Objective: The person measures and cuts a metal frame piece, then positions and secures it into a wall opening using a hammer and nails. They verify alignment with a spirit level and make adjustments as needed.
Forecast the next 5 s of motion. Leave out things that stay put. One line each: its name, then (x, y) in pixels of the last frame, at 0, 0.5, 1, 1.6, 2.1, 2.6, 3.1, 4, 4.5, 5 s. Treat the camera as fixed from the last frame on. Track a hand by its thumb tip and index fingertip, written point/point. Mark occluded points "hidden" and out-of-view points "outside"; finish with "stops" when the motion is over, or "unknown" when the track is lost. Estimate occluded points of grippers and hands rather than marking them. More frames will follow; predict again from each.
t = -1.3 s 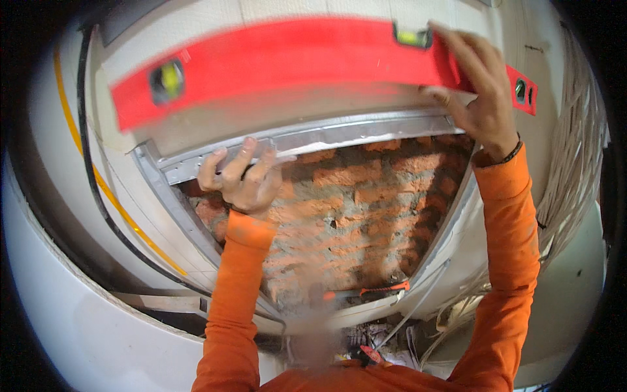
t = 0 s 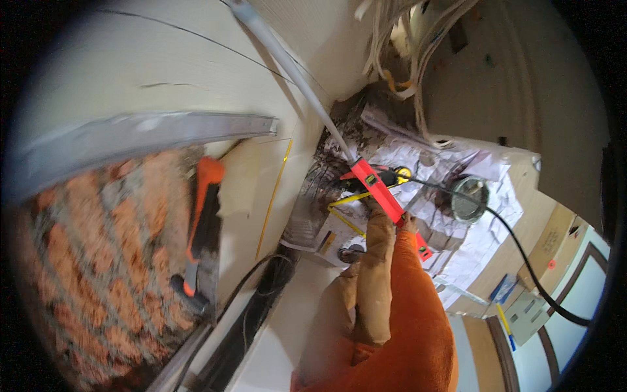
red spirit level: (391, 207) (375, 210) (349, 198) stops
hammer with orange and black handle: (198, 240) (198, 240) (198, 240) (227, 190) outside hidden hidden hidden hidden hidden
right hand: (396, 224)/(402, 215) (379, 208)/(380, 199) (313, 228)/(310, 224) (220, 226)/(209, 211) outside unknown

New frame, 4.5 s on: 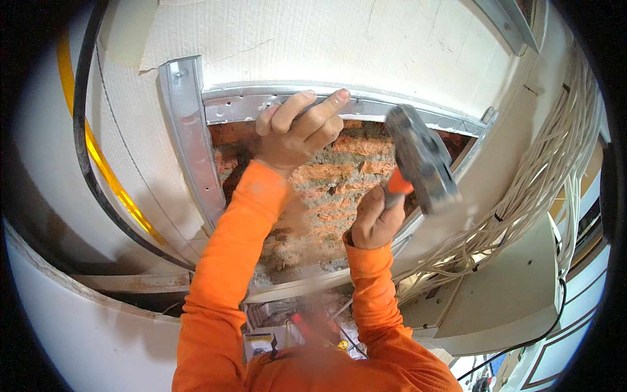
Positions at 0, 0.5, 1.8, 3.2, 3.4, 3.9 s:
hammer with orange and black handle: (397, 186) (380, 190) (342, 268) (310, 263) stops
left hand: (330, 112)/(326, 126) (335, 114)/(328, 125) (315, 111)/(323, 114) (348, 116)/(374, 98) (362, 112)/(410, 92) (402, 102)/(449, 93)
right hand: (374, 194)/(371, 190) (362, 192)/(364, 180) (342, 271)/(350, 265) (313, 270)/(311, 256) (311, 271)/(311, 257) (312, 270)/(315, 259)

